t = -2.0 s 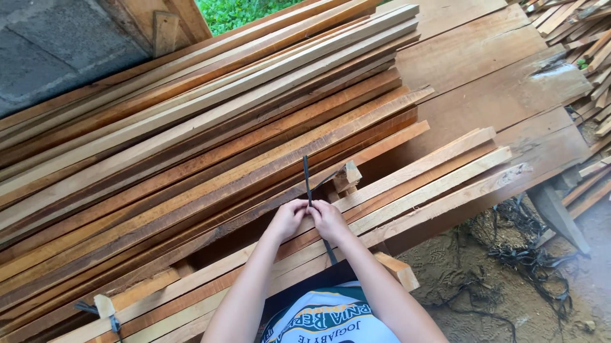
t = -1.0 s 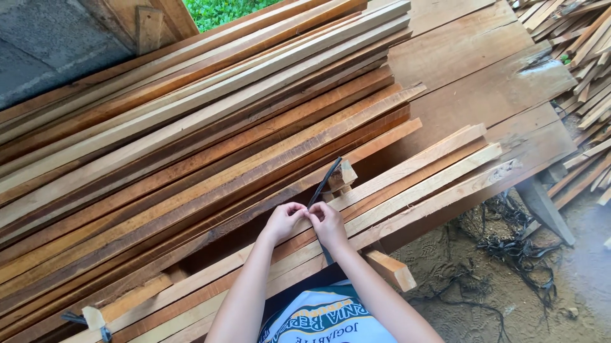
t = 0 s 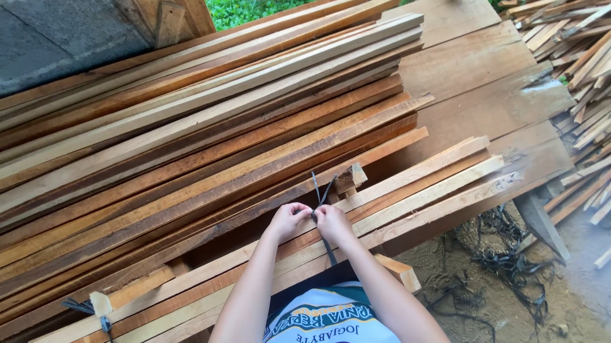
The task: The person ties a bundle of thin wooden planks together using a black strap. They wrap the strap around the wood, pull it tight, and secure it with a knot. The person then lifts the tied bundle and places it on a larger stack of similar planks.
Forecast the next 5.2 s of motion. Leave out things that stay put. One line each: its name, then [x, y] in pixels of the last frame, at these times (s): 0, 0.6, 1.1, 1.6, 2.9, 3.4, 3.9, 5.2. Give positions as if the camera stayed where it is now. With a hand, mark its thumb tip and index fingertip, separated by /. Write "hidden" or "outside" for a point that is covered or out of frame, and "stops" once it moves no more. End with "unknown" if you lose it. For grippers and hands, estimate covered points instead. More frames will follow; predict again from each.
left hand: [309, 213]/[310, 213] [311, 213]/[312, 211] [309, 218]/[311, 207] [310, 209]/[310, 207] [305, 192]/[310, 199] [306, 198]/[305, 196] [317, 213]/[317, 215] [287, 259]/[245, 240]
right hand: [316, 213]/[316, 218] [310, 216]/[316, 222] [319, 216]/[316, 215] [318, 213]/[317, 211] [318, 231]/[325, 239] [313, 203]/[314, 205] [310, 196]/[309, 198] [297, 252]/[302, 218]

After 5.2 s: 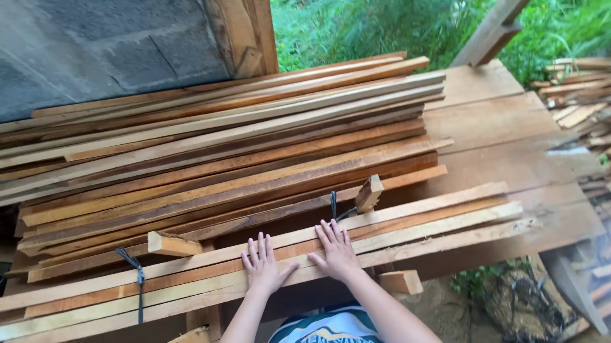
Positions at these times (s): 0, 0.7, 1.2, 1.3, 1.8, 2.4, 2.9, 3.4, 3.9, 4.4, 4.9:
bundle of thin wooden planks: [272, 267] [272, 267] [272, 267] [272, 267] [272, 267] [276, 262] [275, 283] [279, 302] [280, 303] [279, 303] [286, 295]
black strap: [335, 217] [335, 217] [335, 217] [335, 217] [335, 217] [340, 218] [352, 252] [357, 284] [372, 294] [373, 287] [370, 282]
left hand: [298, 263]/[265, 237] [303, 267]/[270, 242] [296, 274]/[270, 241] [293, 275]/[267, 242] [296, 277]/[273, 240] [263, 257]/[247, 253] [262, 292]/[240, 264] [265, 324]/[238, 291] [254, 325]/[246, 294] [265, 321]/[256, 288] [302, 266]/[296, 271]
right hand: [309, 255]/[319, 226] [315, 262]/[325, 231] [312, 258]/[322, 230] [313, 255]/[320, 231] [302, 261]/[310, 233] [289, 253]/[310, 240] [299, 281]/[312, 248] [307, 308]/[320, 274] [319, 308]/[316, 278] [324, 304]/[324, 272] [334, 303]/[334, 295]

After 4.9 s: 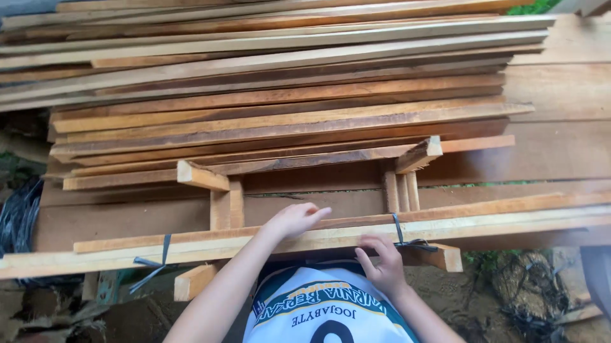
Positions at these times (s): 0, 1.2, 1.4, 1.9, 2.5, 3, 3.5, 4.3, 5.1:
bundle of thin wooden planks: [310, 238] [311, 237] [305, 240] [283, 258] [274, 257] [279, 254] [274, 246] [286, 216] [308, 211]
black strap: [400, 238] [409, 233] [399, 238] [372, 255] [355, 241] hidden hidden [360, 207] [384, 198]
left hand: [327, 212]/[317, 215] [366, 230]/[366, 219] [290, 250]/[295, 266] [209, 259]/[238, 250] [207, 257]/[236, 246] [225, 253]/[241, 250] [224, 246]/[236, 249] [241, 223]/[262, 231] [343, 194]/[333, 186]
right hand: [357, 253]/[358, 245] [374, 245]/[362, 257] [316, 225]/[318, 217] [239, 257]/[263, 248] [234, 241]/[253, 246] [291, 227]/[316, 233] [275, 226]/[293, 235] [284, 188]/[294, 187] [392, 205]/[362, 209]

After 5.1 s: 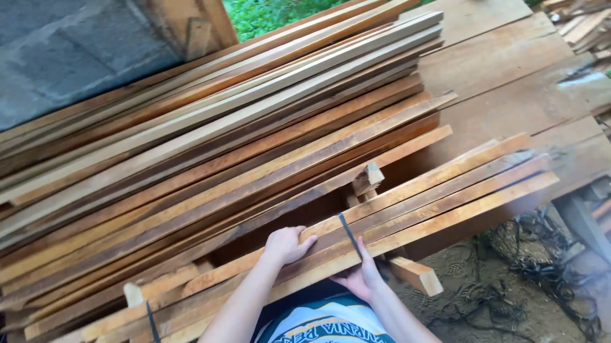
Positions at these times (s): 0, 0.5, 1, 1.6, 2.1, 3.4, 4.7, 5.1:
bundle of thin wooden planks: [282, 272] [282, 270] [276, 268] [271, 270] [261, 276] [286, 310] [324, 296] [321, 300]
black strap: [350, 235] [349, 233] [346, 230] [337, 229] [325, 224] [375, 273] [372, 276] [368, 271]
left hand: [314, 238]/[302, 230] [320, 248]/[301, 225] [298, 284]/[295, 250] [218, 306]/[245, 296] [211, 312]/[238, 294] [246, 334]/[256, 326] [381, 249]/[366, 253] [364, 256]/[362, 251]
right hand: [361, 238]/[337, 246] [359, 233]/[342, 241] [357, 233]/[340, 246] [247, 269]/[275, 246] [237, 264]/[266, 252] [295, 333]/[281, 302] [393, 269]/[367, 263] [372, 278]/[358, 282]

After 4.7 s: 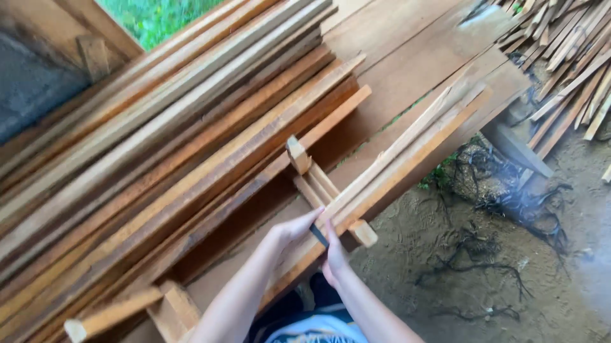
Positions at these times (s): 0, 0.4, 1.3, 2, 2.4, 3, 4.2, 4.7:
bundle of thin wooden planks: [277, 267] [273, 271] [232, 321] [232, 316] [231, 314] [214, 312] [228, 275] [237, 273]
black strap: [319, 235] [313, 232] [301, 253] hidden hidden hidden [286, 214] [291, 216]
left hand: [320, 208]/[315, 217] [304, 219]/[305, 215] outside/[209, 340] outside/[204, 337] outside/[207, 337] outside [241, 252]/[241, 244] [272, 227]/[256, 228]
right hand: [331, 222]/[313, 225] [314, 237]/[308, 245] [181, 339]/[217, 321] [220, 283]/[252, 280] [228, 285]/[259, 275] [212, 279]/[249, 271] [298, 246]/[300, 266] [306, 216]/[301, 228]

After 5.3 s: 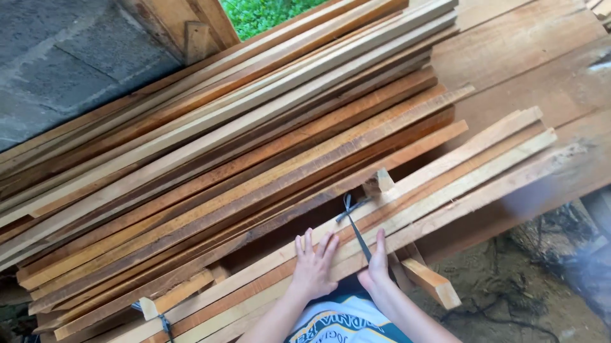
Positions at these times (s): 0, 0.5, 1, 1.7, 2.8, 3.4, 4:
bundle of thin wooden planks: [291, 272] [286, 279] [286, 276] [284, 278] [283, 279] [280, 285] [285, 281]
black strap: [355, 229] [353, 227] [348, 226] [348, 223] [358, 245] stops
left hand: [333, 281]/[335, 236] [313, 266]/[307, 247] [237, 309]/[266, 296] [244, 307]/[262, 296] [247, 306]/[265, 292] [247, 314]/[261, 296] [247, 313]/[258, 294]
right hand: [383, 230]/[366, 232] [364, 246]/[366, 252] [269, 260]/[300, 247] [263, 263]/[298, 251] [305, 265]/[315, 234] [304, 268]/[311, 237] [304, 266]/[313, 233]

